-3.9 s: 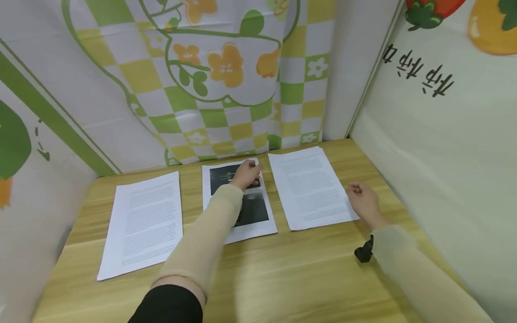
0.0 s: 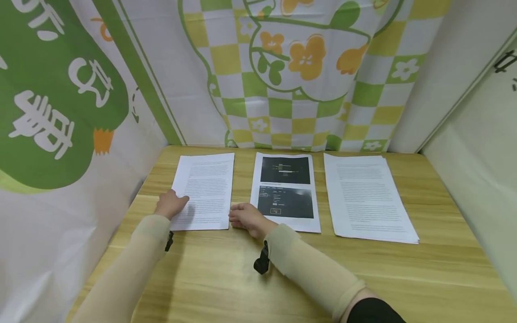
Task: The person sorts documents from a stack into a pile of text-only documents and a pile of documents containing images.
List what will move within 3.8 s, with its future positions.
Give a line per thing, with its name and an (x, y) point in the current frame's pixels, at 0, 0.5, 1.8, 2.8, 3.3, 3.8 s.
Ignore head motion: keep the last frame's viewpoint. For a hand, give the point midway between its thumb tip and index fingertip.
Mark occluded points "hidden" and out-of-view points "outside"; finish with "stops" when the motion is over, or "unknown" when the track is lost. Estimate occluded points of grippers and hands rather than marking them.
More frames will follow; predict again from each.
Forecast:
white text-only printed sheet: (203, 191) (205, 190) (214, 207) (225, 197) (240, 191) (260, 188)
left hand: (185, 195) (184, 195) (187, 191) (198, 183) (209, 178) (229, 173)
right hand: (234, 211) (233, 207) (252, 216) (269, 213) (283, 210) (302, 212)

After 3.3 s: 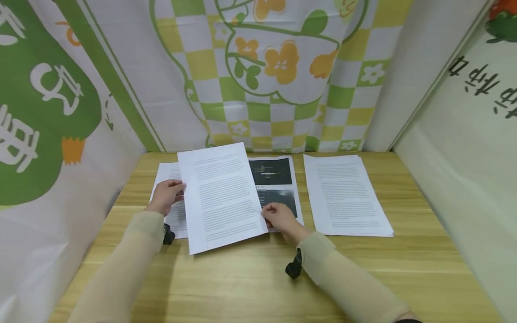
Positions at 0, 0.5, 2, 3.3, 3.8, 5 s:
white text-only printed sheet: (221, 196) (242, 191) (293, 191) (339, 190) stops
left hand: (189, 183) (211, 177) (263, 173) (308, 171) (312, 174) (270, 169)
right hand: (265, 212) (284, 212) (336, 215) (382, 219) (391, 213) (376, 198)

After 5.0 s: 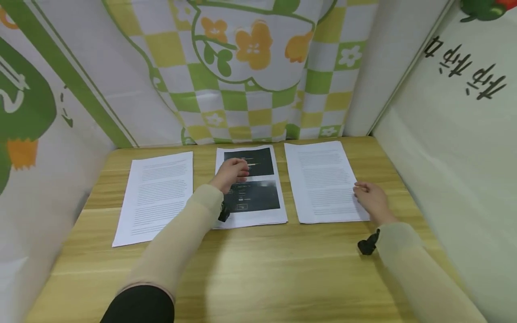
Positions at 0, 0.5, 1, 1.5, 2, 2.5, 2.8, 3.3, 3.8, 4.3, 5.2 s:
white text-only printed sheet: (157, 196) (157, 196) (157, 196) (157, 196) (157, 196) (157, 196) (156, 194) (157, 195) (162, 196) (165, 205) (165, 207)
left hand: (250, 163) (219, 169) (182, 172) (139, 189) (126, 200) (129, 199) (130, 199) (128, 197) (133, 196) (138, 193) (134, 190)
right hand: (357, 186) (308, 179) (262, 183) (220, 194) (202, 202) (196, 203) (194, 203) (193, 202) (201, 199) (207, 202) (211, 208)

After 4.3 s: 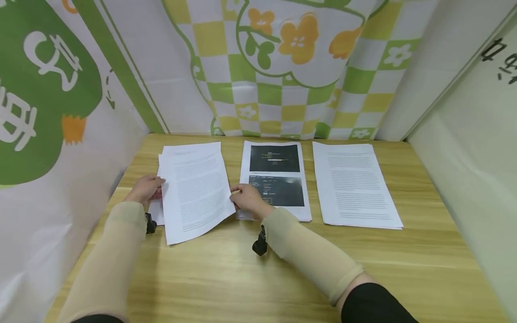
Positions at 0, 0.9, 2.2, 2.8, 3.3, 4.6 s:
white text-only printed sheet: (195, 193) (195, 195) (208, 192) (224, 188) (244, 185) (286, 182)
left hand: (168, 179) (166, 176) (174, 170) (190, 165) (209, 161) (250, 159)
right hand: (234, 194) (239, 201) (257, 201) (272, 202) (289, 202) (331, 202)

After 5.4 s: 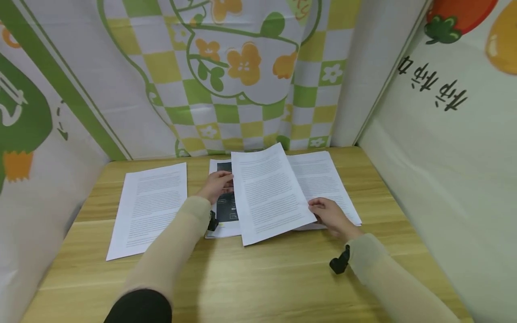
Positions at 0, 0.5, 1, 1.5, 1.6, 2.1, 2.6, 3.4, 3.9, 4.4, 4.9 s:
white text-only printed sheet: (269, 193) (286, 190) (300, 192) (311, 190) stops
left hand: (238, 174) (253, 170) (272, 178) (284, 185) (285, 186) (289, 185) (287, 184) (264, 174) (221, 173) (185, 181) (142, 193)
right hand: (312, 205) (330, 206) (339, 207) (350, 206) (351, 206) (356, 202) (359, 203) (312, 191) (286, 195) (262, 194) (231, 200)

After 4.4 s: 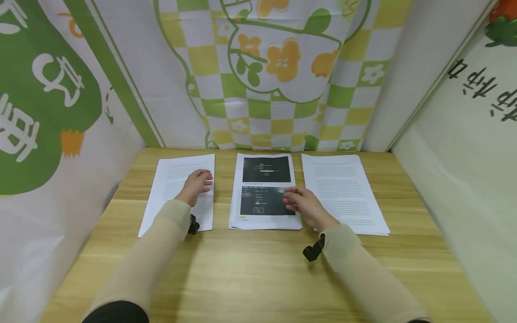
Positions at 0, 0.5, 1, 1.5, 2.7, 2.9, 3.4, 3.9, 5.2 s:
white text-only printed sheet: (179, 192) (179, 192) (179, 192) (179, 192) (184, 194) (185, 196) (188, 194) (186, 210) (192, 207)
left hand: (214, 173) (174, 180) (153, 188) (152, 191) (154, 189) (157, 190) (164, 196) (163, 195) (163, 188)
right hand: (289, 192) (257, 195) (231, 204) (219, 208) (219, 208) (220, 210) (225, 205) (229, 214) (234, 215)

